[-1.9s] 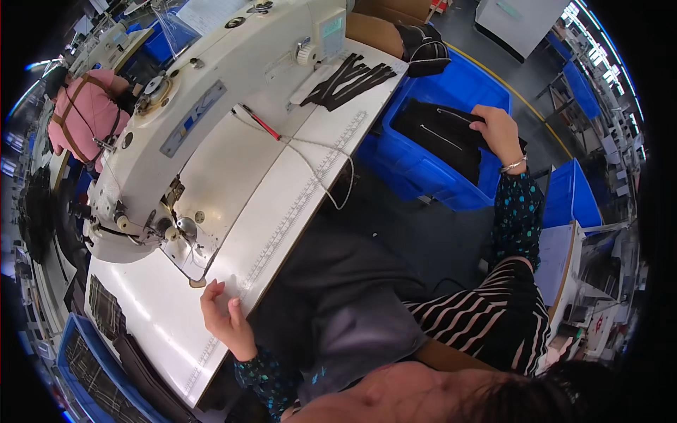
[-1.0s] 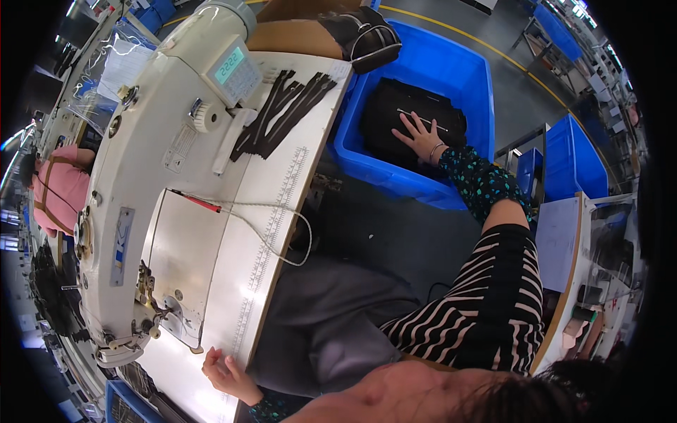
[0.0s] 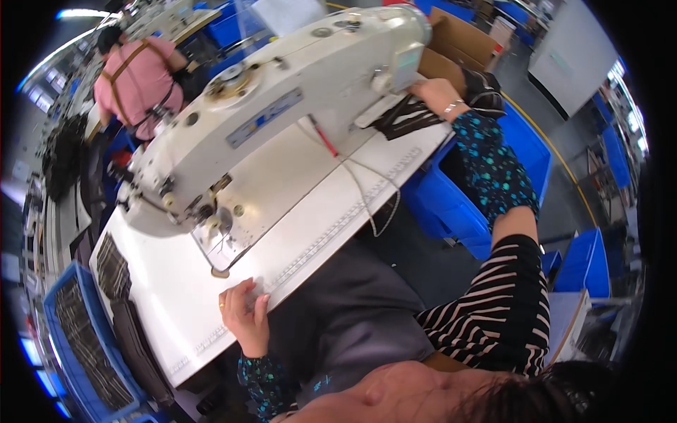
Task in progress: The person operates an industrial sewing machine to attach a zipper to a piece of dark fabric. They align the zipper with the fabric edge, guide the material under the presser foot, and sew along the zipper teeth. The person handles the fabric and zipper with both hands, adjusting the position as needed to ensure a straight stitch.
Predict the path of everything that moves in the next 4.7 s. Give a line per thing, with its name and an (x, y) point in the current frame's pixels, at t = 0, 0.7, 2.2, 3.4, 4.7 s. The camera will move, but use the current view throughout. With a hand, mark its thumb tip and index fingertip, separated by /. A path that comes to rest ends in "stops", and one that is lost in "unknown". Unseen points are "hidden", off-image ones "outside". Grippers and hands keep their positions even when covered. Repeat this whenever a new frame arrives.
dark brown zipper: (400, 112) (341, 267) (371, 307) (270, 267) (268, 264)
plaid fabric piece: hidden hidden (216, 309) (275, 261) (274, 258)
left hand: (268, 292)/(251, 283) (208, 253)/(184, 238) (220, 329)/(196, 314) (240, 270)/(229, 255) (251, 261)/(231, 235)
right hand: (417, 92)/(410, 90) (324, 249)/(315, 254) (386, 327)/(412, 329) (262, 250)/(252, 242) (262, 237)/(244, 235)

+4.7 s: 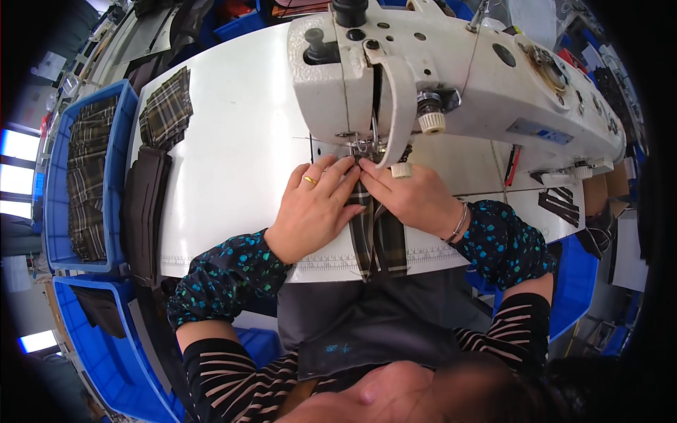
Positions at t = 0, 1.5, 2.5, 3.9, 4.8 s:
dark brown zipper: (372, 224) (395, 291) (366, 214) (369, 220) (360, 217)
plaid fabric piece: (383, 222) (374, 199) (380, 211) (382, 219) (381, 224)
left hand: (354, 207)/(356, 167) (359, 217)/(356, 174) (350, 223)/(352, 169) (350, 227)/(365, 210) (349, 221)/(351, 167)
right hand: (384, 192)/(367, 176) (379, 285)/(385, 268) (371, 205)/(356, 183) stops

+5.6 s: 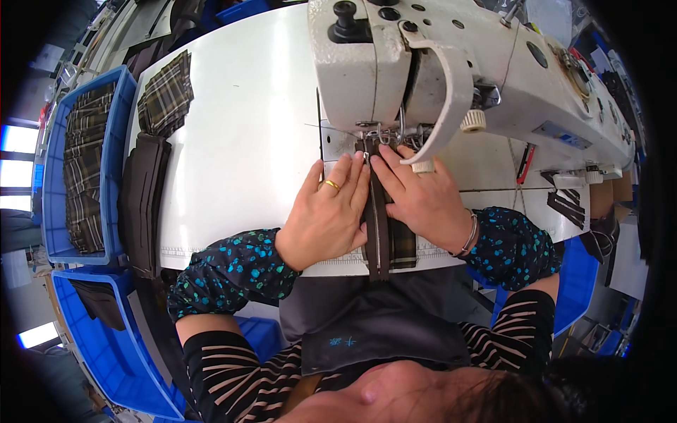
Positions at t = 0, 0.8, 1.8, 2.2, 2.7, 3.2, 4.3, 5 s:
dark brown zipper: (377, 211) (377, 213) (373, 216) (373, 216) (377, 206) (376, 200) (373, 196) (373, 196)
plaid fabric piece: (396, 219) (397, 222) (396, 225) (395, 225) (398, 214) (395, 201) (397, 195) (398, 194)
left hand: (363, 221)/(362, 167) (368, 224)/(364, 165) (358, 201)/(369, 161) (357, 200)/(367, 162) (361, 189)/(369, 152) (355, 200)/(372, 168) (358, 266)/(369, 248) (359, 271)/(374, 260)
right hand: (385, 209)/(375, 160) (388, 213)/(374, 161) (390, 218)/(376, 166) (385, 218)/(375, 164) (386, 206)/(380, 154) (393, 226)/(391, 192) (382, 268)/(381, 260) (384, 272)/(385, 262)

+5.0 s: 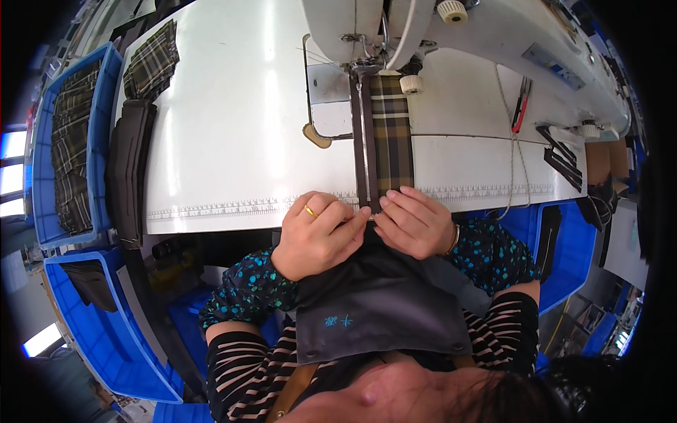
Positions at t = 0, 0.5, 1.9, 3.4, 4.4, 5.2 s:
dark brown zipper: (364, 143) (363, 141) (363, 146) (359, 157) (362, 149) (365, 149)
plaid fabric piece: (390, 141) (389, 138) (386, 146) (395, 188) stops
dark fabric panel with slot: (130, 170) (130, 170) (136, 162) (332, 180) (333, 156) (335, 154)
left hand: (352, 224)/(368, 209) (354, 224)/(366, 213) (121, 170)/(116, 155) (349, 129)/(354, 92) (347, 142)/(349, 103) (347, 137)/(353, 105)
right hand: (379, 225)/(380, 213) (389, 209)/(393, 191) (372, 167)/(361, 113) (376, 165)/(378, 138) (375, 164)/(365, 123) (378, 164)/(367, 124)

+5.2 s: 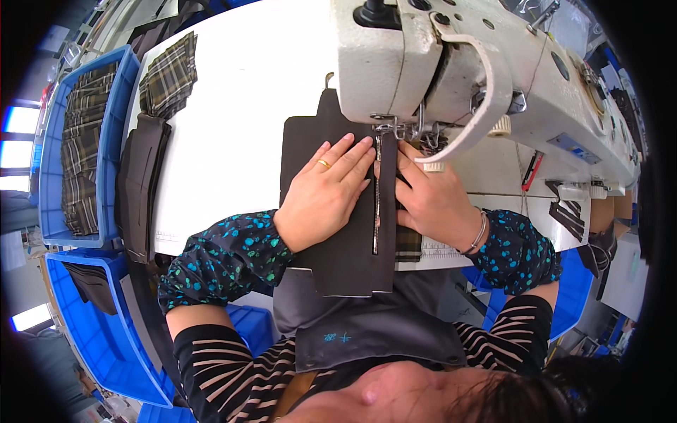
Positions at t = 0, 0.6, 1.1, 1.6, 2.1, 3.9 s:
plaid fabric piece: (407, 239) (408, 240) (410, 231) (411, 229) (412, 225) (418, 194)
left hand: (361, 184)/(370, 152) (363, 182)/(371, 150) (368, 186)/(372, 151) (368, 188)/(370, 153) (369, 182)/(373, 148) (383, 191)/(381, 145)
right hand: (388, 211)/(382, 172) (389, 211)/(386, 174) (399, 189)/(397, 161) (390, 197)/(387, 155) (387, 193)/(385, 153) unknown

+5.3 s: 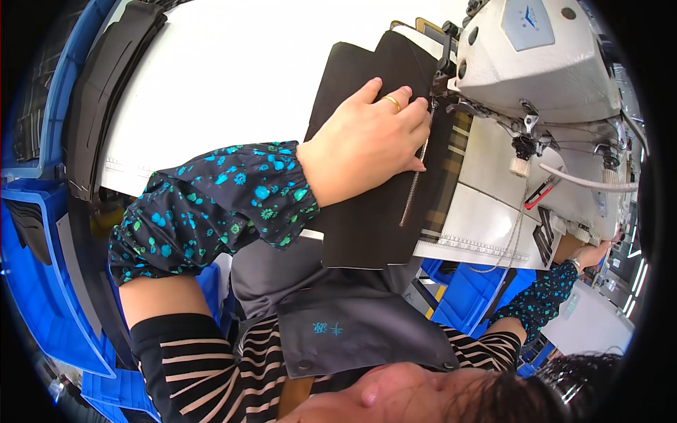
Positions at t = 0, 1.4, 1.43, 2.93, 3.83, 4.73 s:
dark brown zipper: (418, 172) (407, 159) (408, 158) (406, 158) (404, 162) (404, 154)
plaid fabric piece: (450, 178) (432, 197) (433, 197) (433, 185) (427, 215) (426, 205)
left hand: (413, 164)/(425, 114) (395, 162)/(415, 110) (394, 162)/(414, 109) (394, 162)/(413, 107) (390, 179)/(413, 118) (387, 166)/(411, 112)
right hand: (608, 242)/(606, 230) (444, 179)/(460, 152) (423, 170)/(441, 135) (506, 118)/(494, 114) (400, 193)/(419, 137) (402, 180)/(420, 129)

